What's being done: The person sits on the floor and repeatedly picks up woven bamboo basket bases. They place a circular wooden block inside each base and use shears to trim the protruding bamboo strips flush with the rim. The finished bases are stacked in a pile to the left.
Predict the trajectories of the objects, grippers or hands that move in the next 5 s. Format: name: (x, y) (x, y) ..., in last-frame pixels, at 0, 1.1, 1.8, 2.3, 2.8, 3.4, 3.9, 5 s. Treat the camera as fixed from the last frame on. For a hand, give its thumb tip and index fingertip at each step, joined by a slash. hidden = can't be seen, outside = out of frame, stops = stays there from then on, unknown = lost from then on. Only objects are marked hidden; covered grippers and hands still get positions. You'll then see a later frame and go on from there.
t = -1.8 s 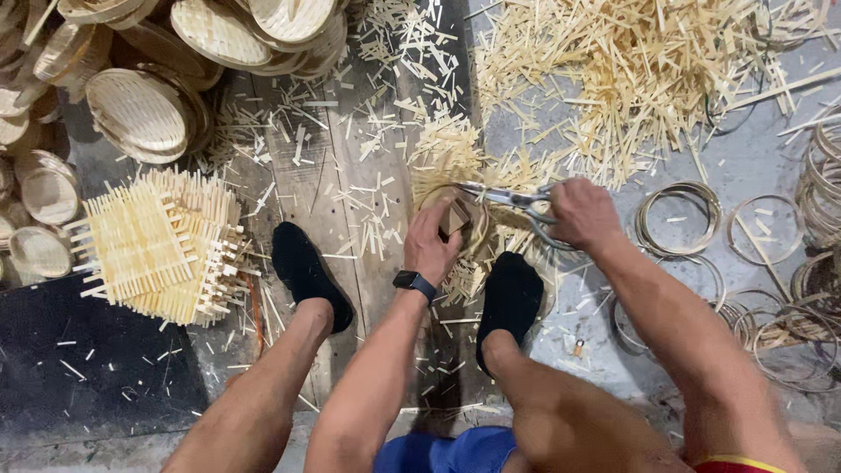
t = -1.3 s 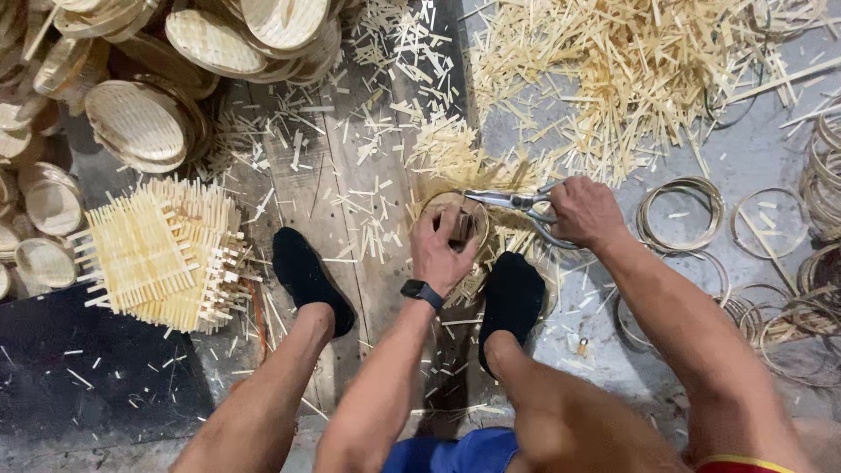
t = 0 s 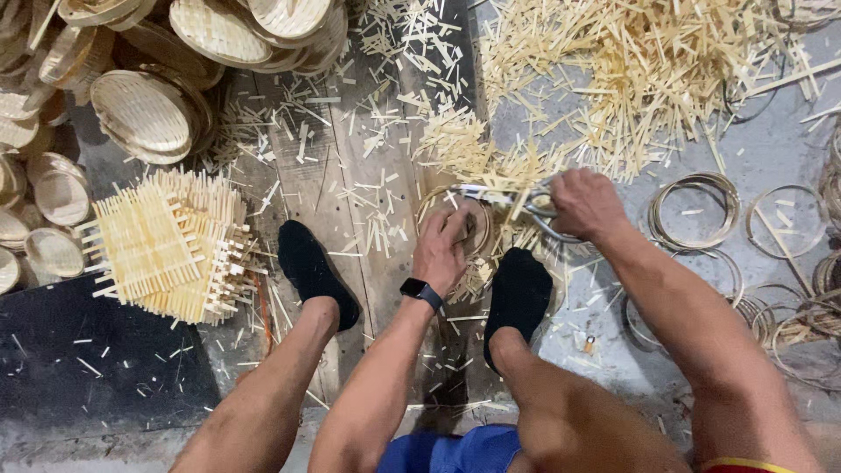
large metal shears: (522, 202) (538, 205) (600, 177) stops
round wooden block with square handle: (461, 225) (463, 228) (468, 235) (468, 231) (469, 229) (472, 254) (465, 256) (465, 224)
round woven bamboo basket base: (455, 223) (459, 225) (468, 235) (469, 233) (470, 229) (472, 243) (467, 245) (460, 215)
left hand: (458, 238)/(467, 207) (452, 245)/(479, 227) (444, 218)/(439, 212) (437, 212)/(437, 212) (450, 244)/(454, 244) (461, 248)/(464, 223) (439, 225)/(441, 210) (446, 209)/(443, 194)
right hand: (544, 209)/(566, 192) (559, 213)/(578, 200) (493, 222)/(499, 219) (498, 223)/(502, 232) (497, 237)/(502, 243) (492, 244)/(482, 225) (493, 237)/(492, 205) (468, 227)/(477, 226)

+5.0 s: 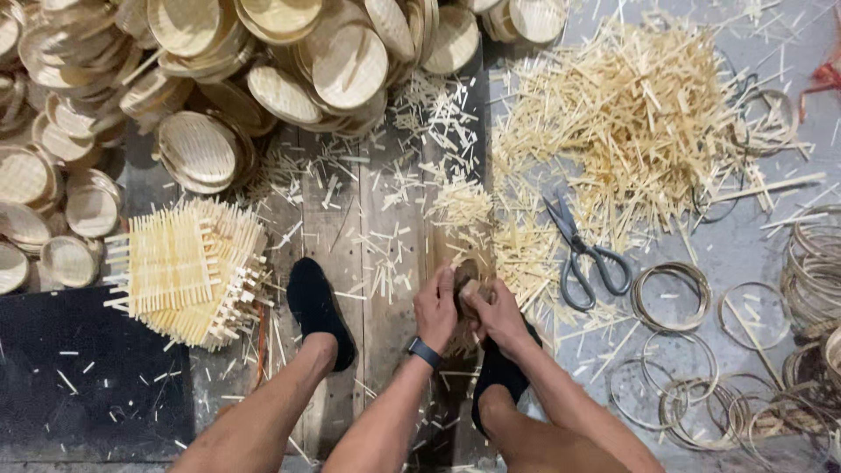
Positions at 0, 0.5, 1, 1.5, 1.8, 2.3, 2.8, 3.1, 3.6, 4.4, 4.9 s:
round wooden block with square handle: (465, 289) (510, 299) (480, 295) (454, 276) (454, 276) (453, 278) (453, 280) hidden hidden hidden hidden
round woven bamboo basket base: (461, 281) (421, 209) outside hidden hidden hidden hidden hidden hidden hidden hidden
woven bamboo mat base: (167, 261) (167, 261) (167, 261) (167, 261) (163, 265) (161, 257) (358, 226) (462, 270) (458, 276) (456, 266) (456, 266)
thin bamboo rim ring: hidden hidden hidden hidden hidden hidden hidden hidden hidden (683, 285) (692, 324)
left hand: (450, 273)/(448, 261) (394, 175)/(397, 179) (446, 244)/(441, 259) (328, 254)/(303, 239) (244, 281)/(202, 279) (193, 292)/(186, 300) (313, 265)/(314, 252) (420, 286)/(412, 272) (427, 284)/(421, 278) (390, 282)/(370, 271) (439, 268)/(432, 251)
right hand: (467, 293)/(475, 293) (533, 290)/(518, 298) (507, 297)/(493, 290) (470, 289)/(468, 282) (478, 292)/(474, 295) (483, 293)/(477, 296) (505, 275)/(493, 278) (498, 281)/(497, 277) (494, 289)/(492, 281) (712, 290)/(731, 283) (729, 315)/(733, 314)

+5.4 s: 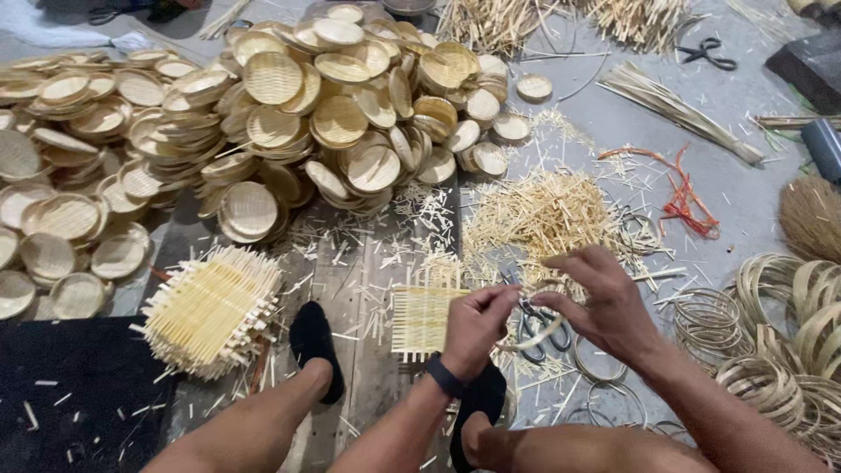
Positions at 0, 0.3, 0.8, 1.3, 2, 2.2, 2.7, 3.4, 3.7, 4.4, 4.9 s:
woven bamboo mat base: (427, 318) (427, 318) (427, 318) (427, 318) (427, 318) (427, 318) (427, 318) (427, 318) (427, 318) (450, 328) (441, 332)
thin bamboo rim ring: (535, 317) (527, 357) (504, 384) (453, 301) (434, 324) (433, 327) (433, 328) (435, 340) stops
left hand: (514, 295)/(524, 291) (480, 282)/(496, 307) (452, 274)/(461, 324) (413, 261)/(419, 275) (409, 283)/(405, 294) (407, 314)/(405, 310) (408, 325)/(402, 318) (410, 334)/(403, 327) (411, 328)/(403, 329) (445, 314)/(445, 302) (440, 305)/(442, 310)
right hand: (541, 295)/(549, 283) (503, 317)/(508, 310) (473, 327)/(476, 322) (497, 271)/(480, 289) (460, 309)/(459, 311) (459, 320)/(462, 320) (458, 325)/(462, 318) (461, 335)/(465, 330) (461, 338)/(465, 332) (442, 361)/(438, 370) (449, 352)/(448, 367)

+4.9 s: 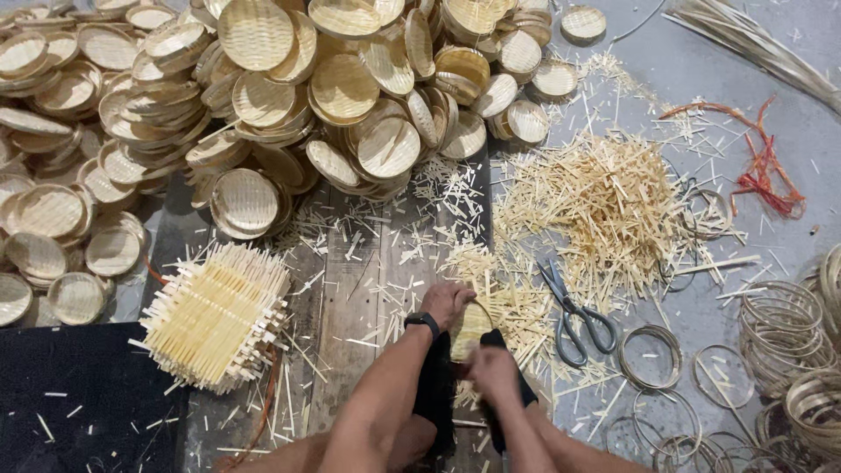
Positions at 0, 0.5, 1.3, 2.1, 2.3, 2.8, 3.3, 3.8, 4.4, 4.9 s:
large metal shears: (572, 310) (572, 310) (564, 311) (560, 337) (559, 332) (523, 325) (518, 321) (517, 324) (533, 325) (527, 328)
round wooden block with square handle: hidden hidden (456, 308) (470, 307) (476, 303) (473, 309) (477, 312) (475, 317) (475, 320) (476, 325)
woven bamboo mat base: (472, 328) (465, 331) (464, 322) (475, 313) (479, 307) (476, 313) (479, 315) (473, 317) (475, 319) (477, 322)
thin bamboo rim ring: (467, 330) (464, 335) (462, 322) (471, 312) (476, 306) (474, 313) (478, 315) (473, 318) stops
left hand: (469, 291)/(471, 295) (469, 296)/(456, 307) (443, 340)/(448, 336) (479, 319)/(466, 290) (480, 318)/(478, 287) (477, 326)/(476, 296) (473, 328)/(482, 301) (478, 331)/(481, 307) (466, 333)/(481, 311) (484, 342)/(469, 310)
right hand: (478, 342)/(477, 357) (483, 317)/(489, 327) (578, 350)/(589, 336) (547, 354)/(562, 362) (549, 346)/(566, 353) (534, 340)/(552, 325) (536, 333)/(548, 321) (533, 337)/(551, 327) (541, 338)/(561, 330) (539, 339)/(554, 325)

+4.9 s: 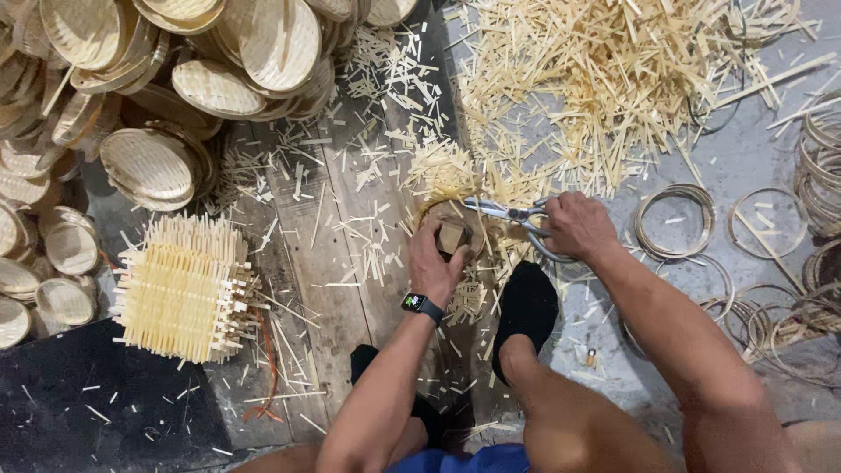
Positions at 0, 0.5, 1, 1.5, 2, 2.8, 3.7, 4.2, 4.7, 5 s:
large metal shears: (522, 218) (520, 219) (513, 219) (507, 223) (504, 223) (570, 182) stops
round wooden block with square handle: (451, 235) (451, 233) (450, 238) (451, 246) (447, 245) (447, 247) (457, 251) (463, 259) (496, 240) (496, 242)
woven bamboo mat base: (451, 233) (454, 232) (454, 237) (451, 244) (447, 245) (449, 247) (457, 253) (457, 245) (419, 240) outside
thin bamboo rim ring: (451, 233) (454, 232) (454, 237) (451, 244) (447, 245) (449, 247) (457, 253) (457, 245) (419, 240) outside
left hand: (463, 252)/(440, 219) (443, 256)/(452, 225) (462, 254)/(441, 221) (442, 259)/(461, 231) (457, 260)/(470, 235) (428, 229)/(419, 219) (436, 263)/(441, 261) (449, 253)/(442, 244) (415, 189)/(410, 204) (318, 24)/(328, 4)
right hand: (535, 230)/(555, 209) (529, 236)/(556, 215) (522, 236)/(548, 215) (521, 237)/(545, 217) (514, 239)/(541, 213) (543, 226)/(561, 203) (480, 258)/(485, 262) (472, 263)/(479, 249) (515, 234)/(509, 243) (515, 235)/(512, 246)

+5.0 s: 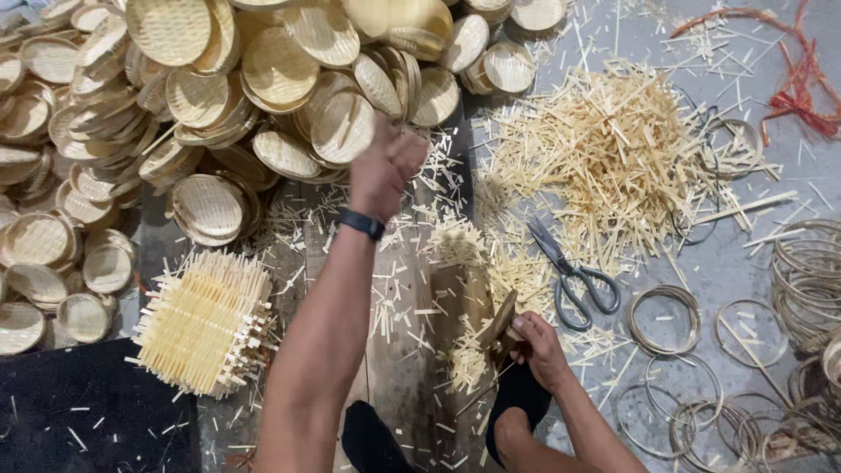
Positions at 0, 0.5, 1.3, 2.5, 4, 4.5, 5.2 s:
round wooden block with square handle: (501, 326) (464, 328) (451, 318) hidden hidden hidden hidden
woven bamboo mat base: (204, 325) (204, 325) (196, 327) (453, 318) stops
thin bamboo rim ring: hidden hidden hidden hidden (709, 355) (631, 368) (525, 396)
left hand: (383, 140)/(392, 128) (444, 317)/(439, 309) (187, 366)/(179, 372) (421, 314)/(402, 298) (373, 308)/(350, 294) (601, 357)/(592, 338) (515, 315)/(520, 311)
right hand: (519, 322)/(516, 332) (488, 321)/(479, 321) (476, 330)/(469, 333) (485, 322)/(486, 314) (731, 366)/(751, 363) (667, 406)/(674, 391) (566, 404)/(557, 390)

